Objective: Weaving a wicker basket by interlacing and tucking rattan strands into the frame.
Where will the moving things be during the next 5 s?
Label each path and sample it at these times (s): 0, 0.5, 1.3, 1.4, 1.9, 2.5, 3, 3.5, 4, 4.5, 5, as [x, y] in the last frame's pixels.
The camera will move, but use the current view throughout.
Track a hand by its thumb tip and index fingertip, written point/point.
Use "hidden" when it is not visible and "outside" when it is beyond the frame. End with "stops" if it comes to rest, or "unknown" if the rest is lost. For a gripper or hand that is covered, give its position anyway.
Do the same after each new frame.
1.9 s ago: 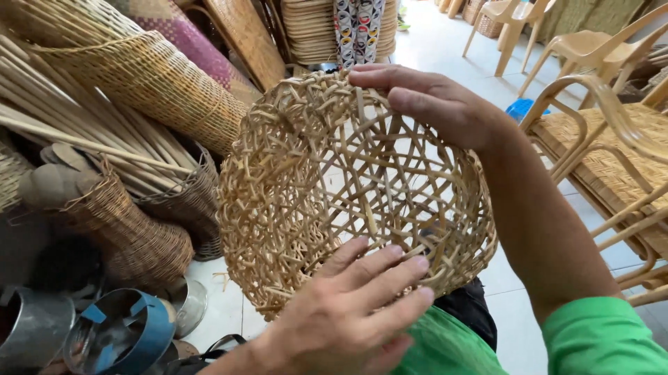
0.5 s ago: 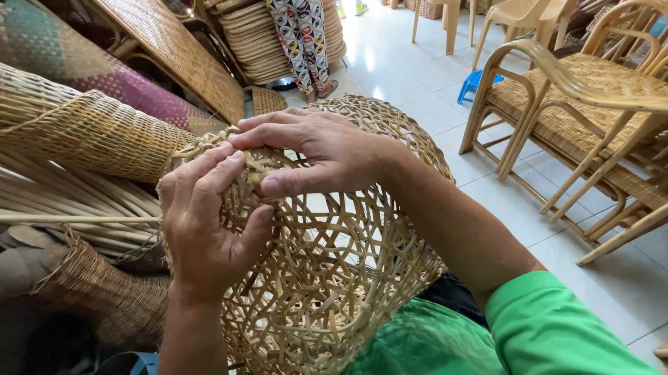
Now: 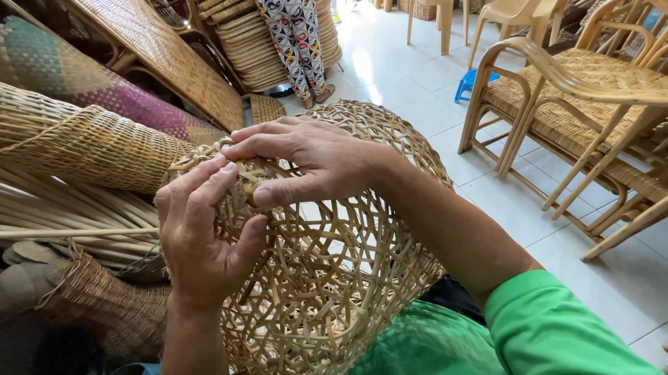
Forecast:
round open-weave wicker basket: [308, 245] [311, 242] [315, 242] [314, 243] [314, 244] [316, 244] [317, 245] [319, 247] [325, 247] [351, 241] [375, 237]
left hand: [262, 216]/[232, 170] [263, 215]/[233, 169] [260, 217]/[231, 172] [262, 217]/[230, 172] [261, 219]/[230, 171] [263, 216]/[233, 170] [264, 217]/[234, 171] [268, 216]/[237, 162] [287, 198]/[259, 149] [330, 173]/[305, 122] [380, 160]/[358, 107]
right hand: [261, 198]/[221, 158] [264, 197]/[224, 156] [261, 199]/[222, 157] [262, 201]/[220, 160] [260, 200]/[223, 157] [264, 199]/[226, 157] [262, 200]/[226, 156] [268, 194]/[230, 153] [288, 180]/[248, 142] [338, 155]/[293, 119] [386, 141]/[343, 99]

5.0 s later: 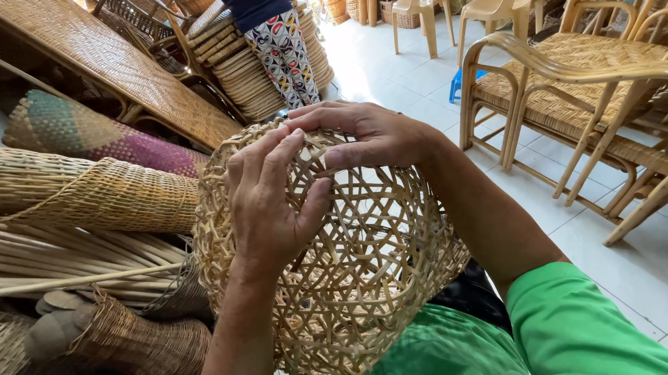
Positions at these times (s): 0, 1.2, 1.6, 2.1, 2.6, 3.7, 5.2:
left hand: [324, 178]/[300, 134] [336, 186]/[301, 133] stops
right hand: [326, 160]/[288, 129] [341, 167]/[300, 132] stops

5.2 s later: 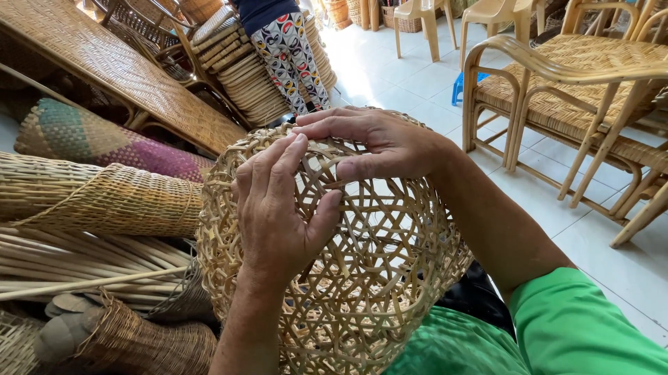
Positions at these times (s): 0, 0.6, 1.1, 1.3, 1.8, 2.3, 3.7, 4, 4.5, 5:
round open-weave wicker basket: [333, 250] [333, 250] [325, 253] [323, 254] [325, 236] [327, 213] [315, 220] [302, 217] stops
left hand: [335, 189]/[301, 137] [334, 189]/[300, 137] [335, 211]/[296, 139] [272, 247]/[237, 178] [223, 260]/[199, 203] [244, 251]/[199, 194] [314, 139]/[302, 123] [294, 116]/[292, 112] [291, 121]/[289, 136] [305, 111]/[298, 122]
right hand: [338, 170]/[297, 137] [338, 170]/[298, 136] [343, 168]/[303, 135] [356, 174]/[310, 140] [369, 111]/[328, 87] [337, 124]/[314, 75] [299, 107]/[294, 111] [289, 103]/[301, 111] [295, 106]/[288, 114] [296, 108]/[287, 113]

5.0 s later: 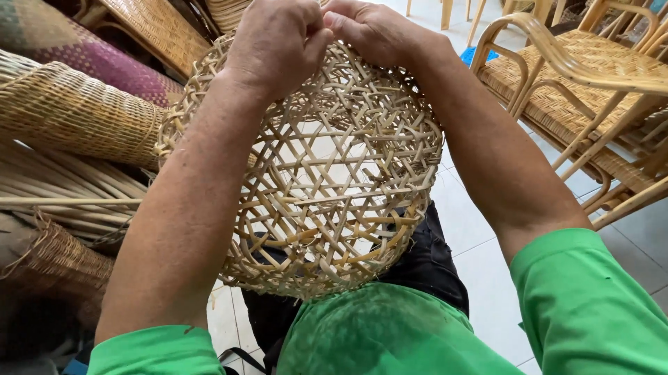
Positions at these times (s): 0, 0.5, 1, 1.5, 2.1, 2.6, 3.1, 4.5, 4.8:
round open-weave wicker basket: [305, 161] [306, 160] [308, 163] [313, 164] [312, 160] [307, 154] [319, 147] [313, 140] [316, 140]
left hand: [332, 30]/[321, 42] [335, 39]/[325, 53] [349, 53]/[327, 58] [347, 54]/[326, 60] [351, 57]/[330, 69] [142, 177]/[90, 92] [162, 201]/[219, 152] [355, 183]/[352, 160] [341, 151]/[334, 146]
right hand: [324, 20]/[308, 27] [324, 20]/[316, 31] [325, 21]/[316, 30] [325, 22]/[316, 31] [331, 21]/[320, 33] [338, 17]/[345, 24] [376, 31]/[361, 11] [407, 151]/[377, 133] [408, 149]/[388, 132]

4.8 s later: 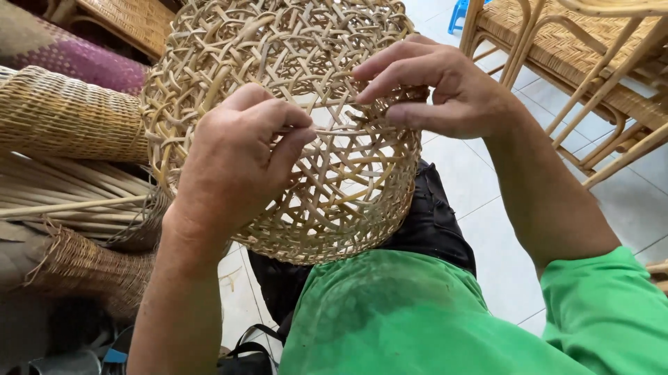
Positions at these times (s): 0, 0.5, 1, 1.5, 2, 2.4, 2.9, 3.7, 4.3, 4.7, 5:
round open-weave wicker basket: [284, 120] [279, 121] [280, 131] [278, 130] [277, 129] [280, 127] [279, 133] [281, 130] stops
left hand: [312, 128]/[305, 124] [319, 127]/[292, 129] [326, 218]/[331, 204] [295, 197]/[306, 186] [326, 176]/[322, 176] [312, 186]/[304, 184] [331, 188]/[333, 181] [335, 189]/[349, 181] [332, 197]/[340, 177] [344, 182]/[337, 181] [355, 172]/[337, 172]
right hand: [386, 118]/[363, 102] [343, 147]/[332, 126] [364, 123]/[339, 135] [363, 152]/[341, 160] [365, 173]/[346, 181] [351, 189]/[355, 179] [372, 193]/[376, 183] [357, 187]/[383, 188] [354, 189]/[383, 183] [360, 189]/[382, 182] [367, 192]/[385, 183]

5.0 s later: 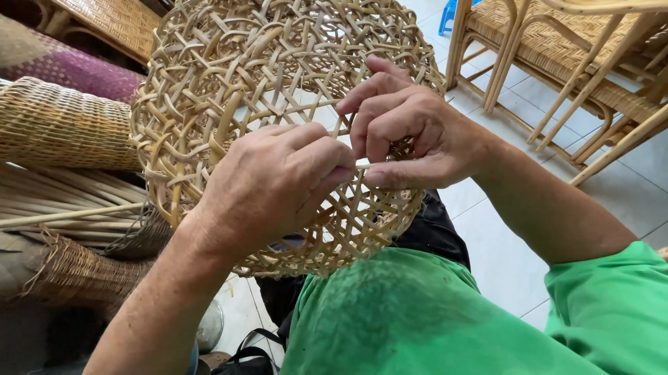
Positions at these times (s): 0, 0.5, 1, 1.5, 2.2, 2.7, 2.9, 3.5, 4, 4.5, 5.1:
round open-weave wicker basket: [286, 127] [285, 124] [286, 121] [288, 123] [295, 117] [299, 115] [317, 103] [269, 131] [294, 120] [282, 113] [268, 123]
left hand: [355, 167]/[338, 168] [358, 167]/[343, 168] [344, 160]/[335, 158] [355, 173]/[332, 170] [374, 224]/[346, 176] [368, 194]/[363, 165] [360, 191]/[365, 167] [341, 234]/[282, 178] [338, 246]/[310, 171] [330, 240]/[295, 184] [331, 243]/[286, 173]
right hand: [367, 185]/[384, 177] [365, 176]/[380, 173] [367, 163]/[361, 150] [352, 183]/[350, 167] [357, 160]/[345, 150] [360, 151]/[345, 137] [364, 157]/[351, 142] [293, 164]/[265, 166] [305, 145]/[278, 148] [261, 184]/[239, 178] [286, 157]/[273, 164]

